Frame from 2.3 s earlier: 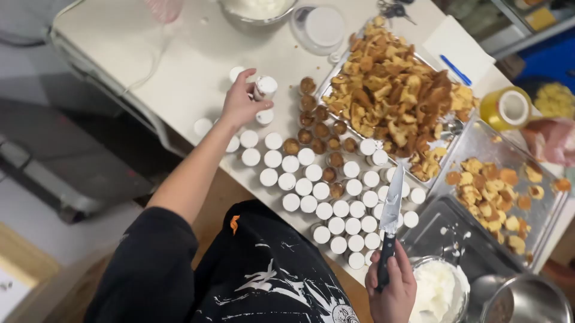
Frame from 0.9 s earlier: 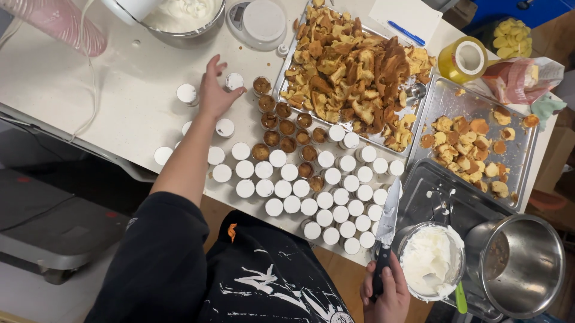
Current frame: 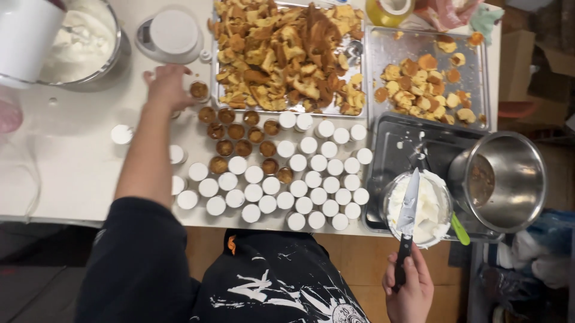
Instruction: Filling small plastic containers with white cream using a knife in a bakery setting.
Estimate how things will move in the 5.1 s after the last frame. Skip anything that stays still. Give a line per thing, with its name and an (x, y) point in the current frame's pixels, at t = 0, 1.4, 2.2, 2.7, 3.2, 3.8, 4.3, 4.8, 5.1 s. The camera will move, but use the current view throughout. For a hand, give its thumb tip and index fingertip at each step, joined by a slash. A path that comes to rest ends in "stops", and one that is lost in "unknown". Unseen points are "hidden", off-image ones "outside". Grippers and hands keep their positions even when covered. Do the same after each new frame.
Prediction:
black-handled knife: (406, 223) (535, 294) outside (544, 219) (523, 221) outside (494, 256) (506, 248) (516, 247)
green and purple cloth: (485, 20) hidden (543, 12) (462, 18) (542, 85) (525, 136) (444, 88) (472, 59) (472, 59)
left hand: (197, 107)/(188, 75) (403, 245)/(403, 234) (535, 35)/(538, 17) (468, 15)/(463, 13) (554, 81)/(551, 78) (537, 132)/(543, 119) (447, 85)/(442, 75) (488, 101)/(481, 85) (541, 229)/(534, 227)
right hand: (410, 261)/(410, 241) (502, 312)/outside (562, 237)/(550, 245) unknown

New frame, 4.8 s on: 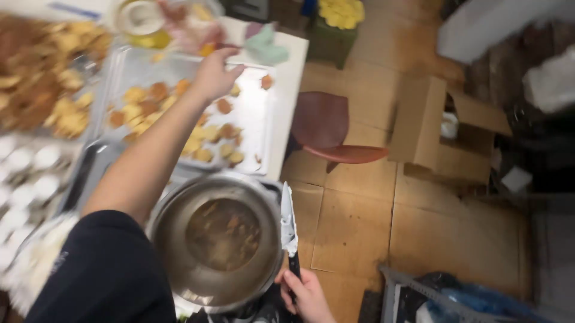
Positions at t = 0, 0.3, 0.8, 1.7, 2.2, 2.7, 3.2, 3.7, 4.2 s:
black-handled knife: (289, 233) (277, 226) (208, 256) (174, 210) (165, 253) (178, 289) (137, 301) (155, 269) (136, 283)
small plastic dessert cup: outside outside outside outside outside outside outside (6, 300) (14, 274)
left hand: (241, 65)/(235, 49) (125, 162)/(119, 161) outside outside outside outside (31, 299)/(22, 269) (43, 307)/(28, 278) (48, 285)/(36, 256)
right hand: (287, 271)/(281, 282) (281, 269)/(271, 267) (213, 288)/(206, 275) (165, 244)/(169, 235) (144, 286)/(154, 272) outside/(182, 316) outside/(156, 303) (162, 285)/(168, 275) (141, 298)/(146, 287)

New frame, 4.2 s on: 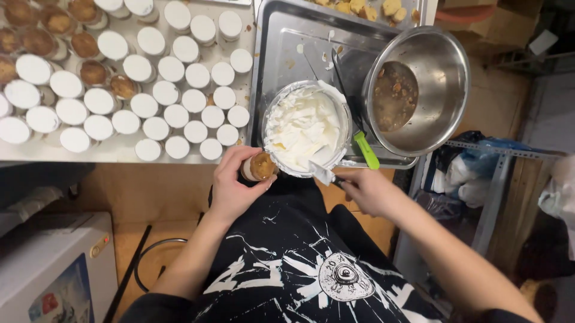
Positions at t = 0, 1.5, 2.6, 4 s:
black-handled knife: (324, 174) (358, 186) (303, 174) (344, 191)
small plastic dessert cup: (260, 167) (320, 163) (262, 149) (297, 164)
left hand: (272, 178)/(258, 152) (323, 183)/(300, 122) (272, 162)/(241, 121) (302, 185)/(287, 131)
right hand: (344, 185)/(332, 177) (384, 224)/(385, 211) (317, 189)/(312, 172) (373, 232)/(371, 215)

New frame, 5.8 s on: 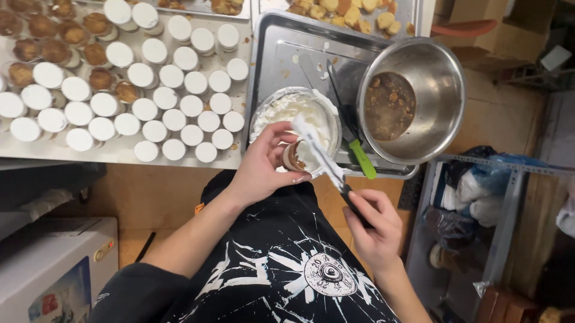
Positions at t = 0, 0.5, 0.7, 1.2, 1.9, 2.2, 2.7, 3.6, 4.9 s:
black-handled knife: (328, 166) (341, 179) (347, 177) (353, 115) (347, 158) (345, 185) (344, 167) (342, 174) (333, 168)
small plastic dessert cup: (297, 156) (300, 151) (299, 148) (335, 125) (306, 140) (301, 140) (302, 139) (297, 142) (285, 152)
left hand: (304, 180)/(295, 128) (304, 177)/(295, 120) (304, 174)/(292, 117) (344, 143)/(327, 91) (312, 167)/(299, 104) (308, 165)/(290, 109) (316, 159)/(292, 107) (305, 169)/(287, 108) (264, 123)/(291, 136)
right hand: (346, 209)/(352, 194) (363, 222)/(366, 206) (370, 222)/(373, 205) (307, 178)/(346, 150) (364, 206)/(372, 182) (375, 225)/(378, 208) (374, 217)/(371, 192) (369, 221)/(371, 197) (357, 212)/(359, 191)

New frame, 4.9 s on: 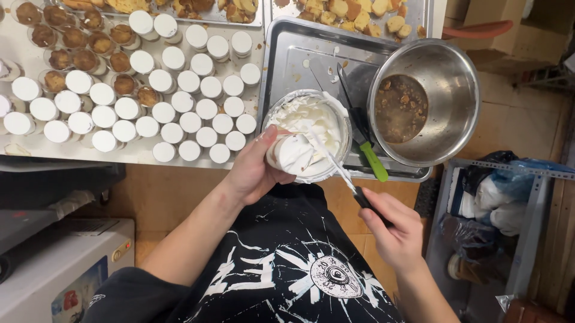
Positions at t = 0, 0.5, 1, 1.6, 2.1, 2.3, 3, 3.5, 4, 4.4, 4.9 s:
black-handled knife: (339, 169) (343, 178) (343, 192) (317, 172) (317, 164) (320, 164) (318, 163) (328, 161) (328, 162) (322, 188) (350, 170)
small plastic dessert cup: (290, 153) (279, 144) (259, 133) (285, 159) (293, 149) (287, 146) (289, 148) (282, 148) (284, 152) (286, 163) (283, 148)
left hand: (269, 126)/(296, 137) (260, 121)/(284, 132) (237, 119)/(258, 123) (276, 131)/(290, 148) (268, 134)/(285, 134) (261, 135)/(274, 130) (260, 137)/(280, 132) (253, 132)/(278, 132) (264, 131)/(286, 141) (283, 137)/(289, 165) (266, 133)/(284, 141)
right hand: (363, 212)/(364, 191) (373, 222)/(363, 200) (356, 227)/(356, 213) (347, 212)/(334, 192) (342, 204)/(331, 183) (348, 211)/(338, 187) (336, 207)/(338, 185) (344, 212)/(343, 187) (356, 213)/(343, 187) (344, 215)/(336, 192) (363, 206)/(363, 187)

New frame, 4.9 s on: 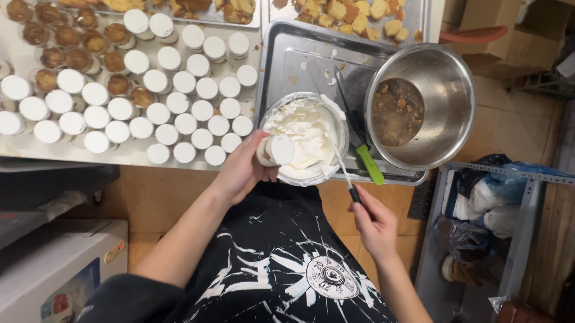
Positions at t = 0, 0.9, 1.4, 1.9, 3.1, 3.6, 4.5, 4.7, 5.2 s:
black-handled knife: (344, 170) (363, 154) (345, 121) (319, 112) (355, 152) (345, 137) (349, 168) (361, 186) (372, 192)
small plastic dessert cup: (276, 150) (251, 175) (103, 177) (126, 156) stops
small plastic dessert cup: hidden hidden hidden outside outside (225, 194) (280, 197) (330, 194) (342, 192)
left hand: (259, 134)/(277, 143) (265, 180)/(243, 161) (130, 174)/(103, 169) (69, 139)/(50, 129) (57, 93)/(12, 73) (243, 193)/(210, 177) (292, 196)/(271, 172) (335, 196)/(320, 168) (347, 191)/(332, 164)
right hand: (357, 207)/(357, 188) (372, 193)/(374, 182) (347, 176)/(354, 153) (307, 167)/(318, 143) (370, 172)/(369, 157) (361, 150)/(356, 140) (381, 198)/(369, 179) (384, 226)/(387, 210) (408, 233)/(407, 219)

